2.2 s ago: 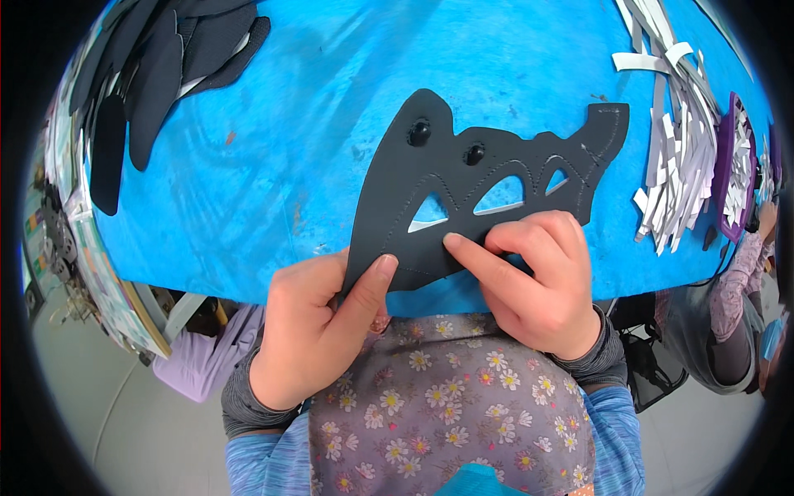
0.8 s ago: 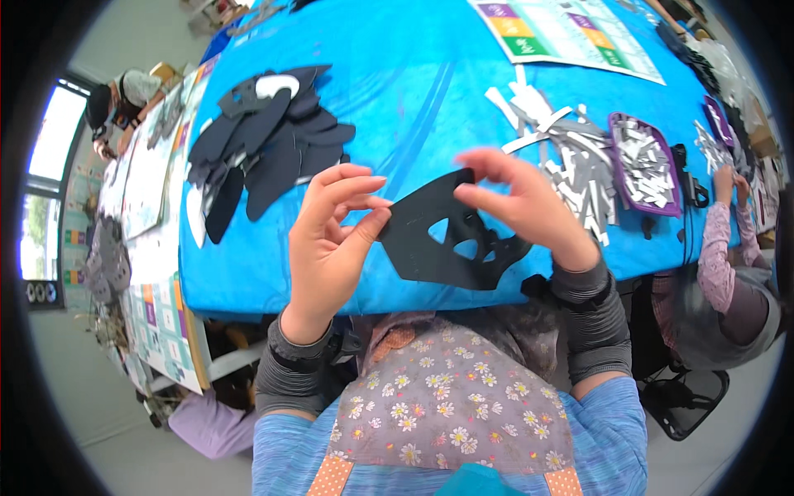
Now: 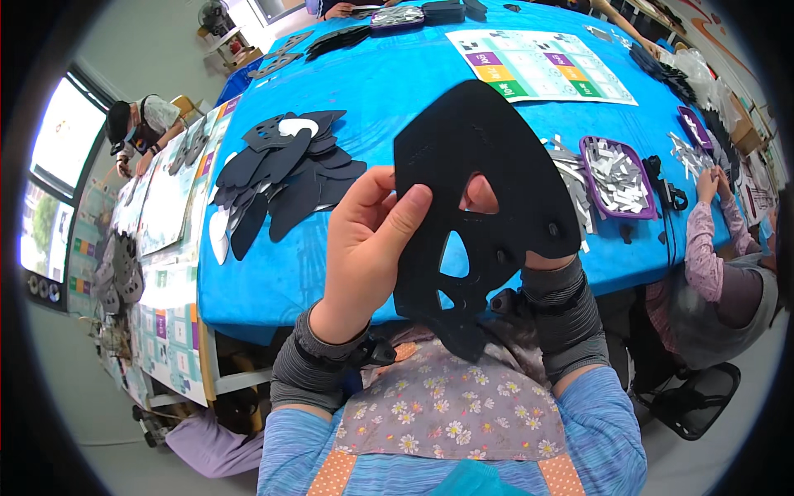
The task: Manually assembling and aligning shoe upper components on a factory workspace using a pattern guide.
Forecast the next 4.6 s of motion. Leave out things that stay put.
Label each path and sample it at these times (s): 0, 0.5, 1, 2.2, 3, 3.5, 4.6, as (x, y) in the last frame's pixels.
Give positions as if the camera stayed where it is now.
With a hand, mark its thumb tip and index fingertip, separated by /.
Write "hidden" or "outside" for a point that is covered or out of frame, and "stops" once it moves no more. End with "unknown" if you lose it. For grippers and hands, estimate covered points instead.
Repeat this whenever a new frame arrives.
black and gray shoe upper panel with cutouts: (478, 226) (473, 237) (472, 231) (467, 234) (462, 248) (462, 251) (440, 259)
left hand: (417, 191)/(423, 181) (424, 195)/(431, 183) (420, 203)/(427, 185) (430, 197)/(426, 186) (431, 204)/(421, 195) (433, 210)/(423, 196) (426, 216)/(418, 192)
right hand: (480, 188)/(457, 159) (490, 187)/(470, 166) (468, 200)/(452, 174) (474, 186)/(466, 160) (475, 179)/(459, 161) (488, 173)/(465, 178) (484, 196)/(482, 203)

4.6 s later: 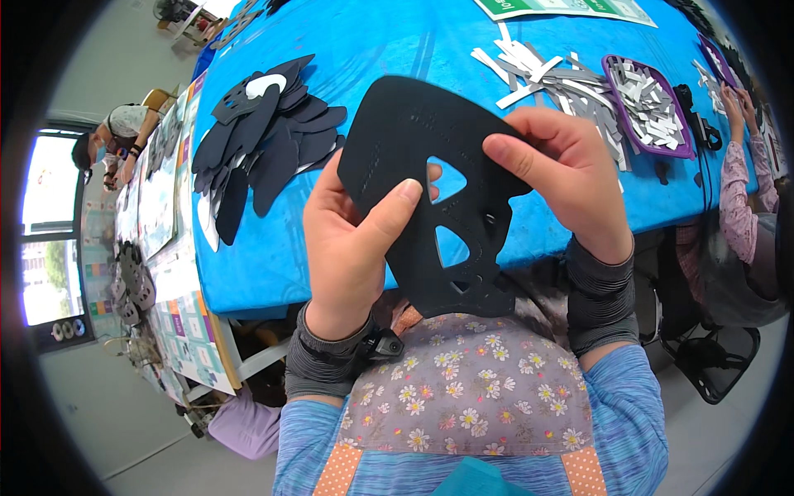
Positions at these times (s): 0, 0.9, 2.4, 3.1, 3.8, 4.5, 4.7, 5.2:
black and gray shoe upper panel with cutouts: (444, 213) (378, 194) stops
laminated poster with purple, orange and green blocks: (564, 6) (564, 6) outside outside outside (333, 88) (212, 165) (108, 221)
laminated poster with fruit train pictures: (159, 192) (159, 192) (174, 190) (133, 208) (244, 78) outside stops
left hand: (410, 177)/(396, 142) (175, 230)/(175, 227) (191, 243)/(193, 235) (184, 304)/(176, 291) (400, 6)/outside (201, 280)/(249, 208) (287, 268)/(264, 238) (144, 252)/(147, 246)
right hand: (490, 137)/(488, 145) (515, 184)/(505, 173) (525, 24)/(519, 33) outside (723, 114)/(691, 49) (457, 201)/(435, 176) (338, 251)/(327, 229) (469, 213)/(454, 211)

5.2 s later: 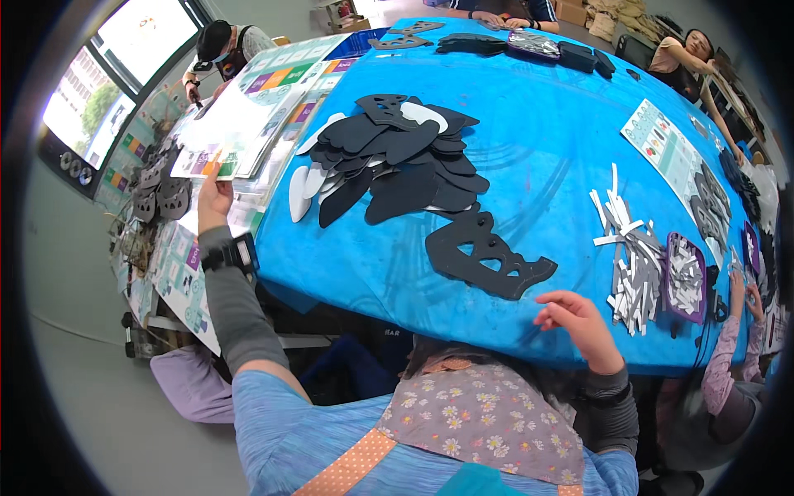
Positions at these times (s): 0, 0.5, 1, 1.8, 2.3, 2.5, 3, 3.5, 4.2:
black and gray shoe upper panel with cutouts: (481, 258) (481, 258) (481, 258) (476, 243) (429, 224) (484, 275) (506, 293) stops
laminated poster with purple, orange and green blocks: (254, 105) (324, 131) stops
oblong black and white fabric lining: (407, 192) (407, 192) (407, 192) (407, 192) (407, 192) (407, 192) (407, 192) (440, 222) (504, 305)
left hand: (217, 161)/(223, 159) (240, 167)/(238, 163) (425, 256)/(411, 225) (423, 246)/(417, 218) (416, 257)/(406, 238) (511, 337)/(533, 314) (388, 213)/(387, 185) (404, 227)/(406, 228) (476, 291)/(453, 300)
right hand: (548, 308)/(535, 302) (582, 306)/(577, 298) (565, 272)/(576, 257) (553, 271)/(544, 257) (558, 276)/(546, 264) (554, 289)/(537, 279) (582, 300)/(583, 285) (572, 310)/(572, 302) (544, 294)/(555, 309)

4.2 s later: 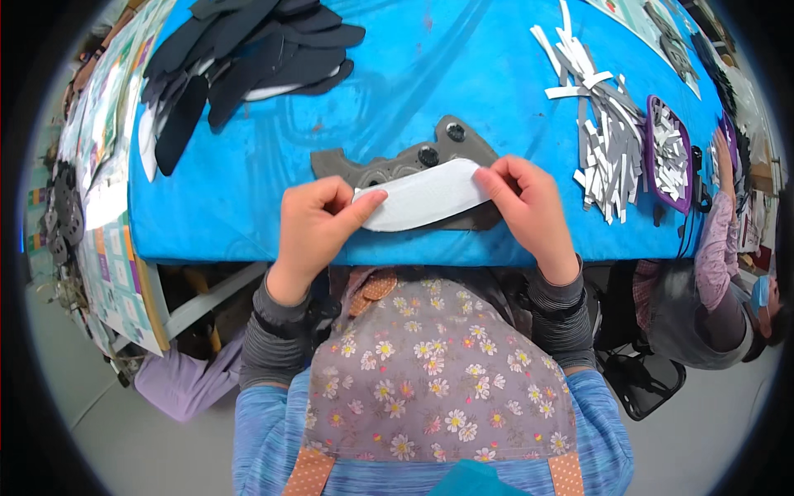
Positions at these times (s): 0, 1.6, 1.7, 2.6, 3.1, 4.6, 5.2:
black and gray shoe upper panel with cutouts: (422, 167) (422, 167) (422, 167) (422, 167) (422, 167) (425, 170) (436, 240)
oblong black and white fabric lining: (422, 196) (417, 187) (417, 187) (430, 179) (426, 181) (429, 181) (433, 244)
left hand: (372, 192)/(344, 214) (361, 180)/(343, 194) (357, 175)/(339, 190) (453, 247)/(470, 183) (453, 246)/(468, 180) (476, 270)/(502, 219) (409, 283)/(439, 206)
right hand: (478, 175)/(498, 192) (478, 175)/(499, 190) (478, 175)/(499, 190) (496, 169)/(501, 168) (505, 159)/(506, 163) (516, 149)/(526, 134) (530, 150)/(542, 131)

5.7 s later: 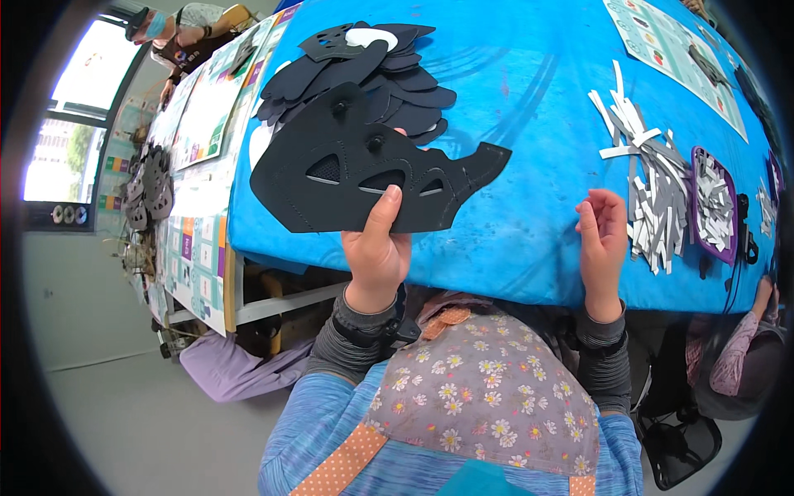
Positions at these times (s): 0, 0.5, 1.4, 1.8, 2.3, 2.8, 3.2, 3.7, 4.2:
black and gray shoe upper panel with cutouts: (366, 171) (363, 171) (358, 180) (353, 179) (355, 180) (345, 187) (227, 327) (342, 355) (348, 354)
left hand: (395, 188)/(373, 137) (330, 185)/(364, 147) (315, 203)/(357, 153) (312, 201)/(351, 156) (316, 200)/(353, 158) (326, 196)/(336, 175) (220, 351)/(220, 332) (349, 364)/(351, 364) (361, 374)/(355, 374)
right hand: (582, 205)/(589, 193) (576, 207)/(576, 205) (572, 207)/(571, 208) unknown

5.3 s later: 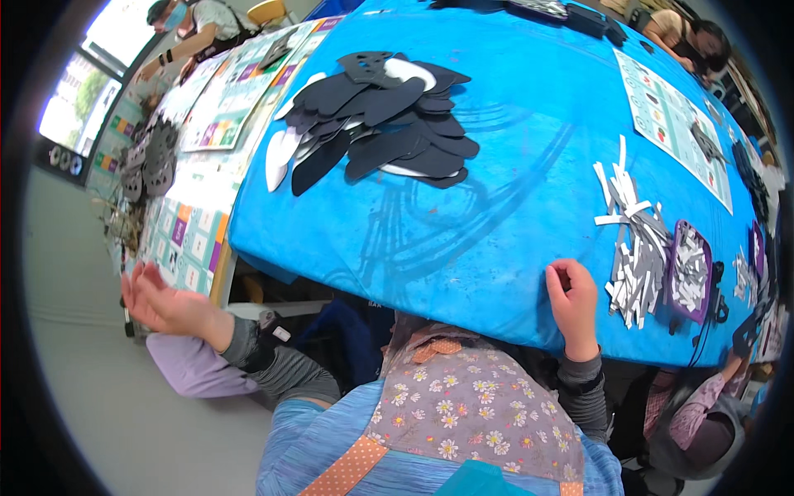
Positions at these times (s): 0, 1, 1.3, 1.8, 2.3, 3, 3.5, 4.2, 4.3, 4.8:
laminated poster with fruit train pictures: (676, 126) (676, 126) (676, 126) (676, 123) (679, 116) (576, 122) (565, 118) (424, 67) (391, 69) (339, 91)
gray shoe upper panel with cutouts: (707, 143) (707, 143) (707, 143) (707, 143) (704, 134) (656, 87) (655, 102) (661, 146) (646, 176) (602, 213)
left hand: (139, 276)/(127, 274) (397, 160)/(391, 131) (400, 159)/(397, 129) (416, 150)/(410, 128) (412, 142)/(408, 125) (460, 166)/(482, 149) (462, 184)/(474, 154) (374, 139)/(378, 109) (336, 142)/(337, 114) (297, 146)/(296, 140)
right hand: (550, 269)/(553, 269) (538, 270)/(539, 268) (568, 236)/(560, 229) (653, 134)/(643, 126) (648, 118)/(649, 110) (517, 235)/(512, 219) (640, 147)/(654, 151) (694, 194)/(694, 190) (687, 222)/(689, 215) (658, 262)/(660, 251)

